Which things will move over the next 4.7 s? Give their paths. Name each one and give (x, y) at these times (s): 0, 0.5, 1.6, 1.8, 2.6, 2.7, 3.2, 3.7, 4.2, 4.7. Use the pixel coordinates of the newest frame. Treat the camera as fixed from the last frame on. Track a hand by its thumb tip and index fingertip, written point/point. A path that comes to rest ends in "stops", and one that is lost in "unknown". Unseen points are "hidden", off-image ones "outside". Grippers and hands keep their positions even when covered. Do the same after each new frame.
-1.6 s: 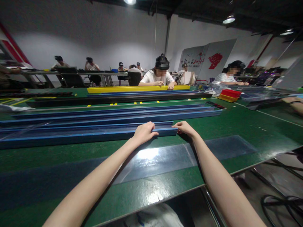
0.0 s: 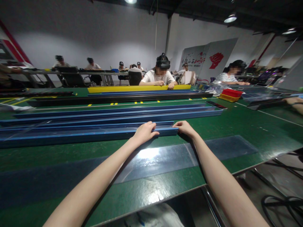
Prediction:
right hand: (173, 128)/(173, 129) (174, 128)/(173, 129) (173, 128)/(173, 129) (173, 128)/(173, 129) (175, 125)/(175, 126) (177, 123)/(176, 125) (165, 125)/(169, 130) (161, 133)/(163, 131) (157, 131)/(160, 131) (165, 129)/(166, 130)

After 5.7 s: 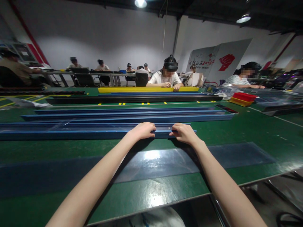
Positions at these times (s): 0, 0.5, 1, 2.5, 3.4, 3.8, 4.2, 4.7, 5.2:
right hand: (171, 133)/(173, 133) (173, 133)/(175, 133) (171, 135)/(170, 133) (171, 135)/(169, 130) (166, 134)/(168, 133) (166, 134)/(166, 132) (166, 134)/(167, 133) stops

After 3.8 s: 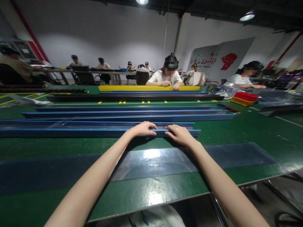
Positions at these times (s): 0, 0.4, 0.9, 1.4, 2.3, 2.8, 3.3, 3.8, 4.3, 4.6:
left hand: (156, 134)/(158, 132) (156, 134)/(158, 130) (156, 134)/(158, 130) (156, 134)/(158, 129) (156, 134)/(156, 131) (156, 134)/(155, 132) (156, 134)/(150, 130) stops

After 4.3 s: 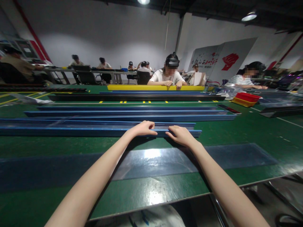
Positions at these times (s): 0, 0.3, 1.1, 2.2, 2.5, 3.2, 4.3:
left hand: (157, 134)/(151, 131) (157, 134)/(151, 131) (157, 134)/(152, 132) (147, 134)/(146, 132) stops
right hand: (167, 133)/(169, 133) (167, 133)/(169, 133) (167, 133)/(169, 134) (157, 133)/(161, 134) (159, 134)/(161, 133) (168, 132)/(170, 132) (165, 134)/(164, 132)

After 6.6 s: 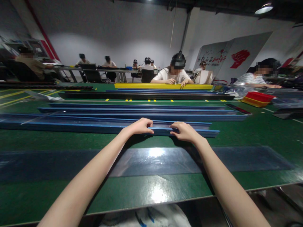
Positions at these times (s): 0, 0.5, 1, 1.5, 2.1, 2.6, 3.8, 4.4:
long blue plastic channel: (109, 127) (109, 127) (109, 127) (109, 127) (111, 127) (115, 127) (117, 126) (117, 127)
left hand: (154, 133)/(150, 130) (154, 133)/(156, 128) (154, 133)/(155, 129) stops
right hand: (171, 133)/(169, 130) (171, 133)/(168, 128) (167, 133)/(168, 131) (164, 132)/(166, 132) (168, 131)/(171, 132) (177, 131)/(180, 132) (173, 131)/(175, 132) (175, 131)/(177, 132)

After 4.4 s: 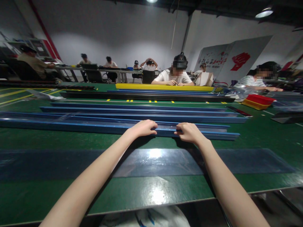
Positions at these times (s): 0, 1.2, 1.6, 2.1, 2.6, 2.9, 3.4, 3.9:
right hand: (176, 132)/(178, 133) (172, 133)/(174, 133) (172, 132)/(175, 133) (171, 132)/(170, 131) (171, 132)/(171, 132) (171, 133)/(170, 131) stops

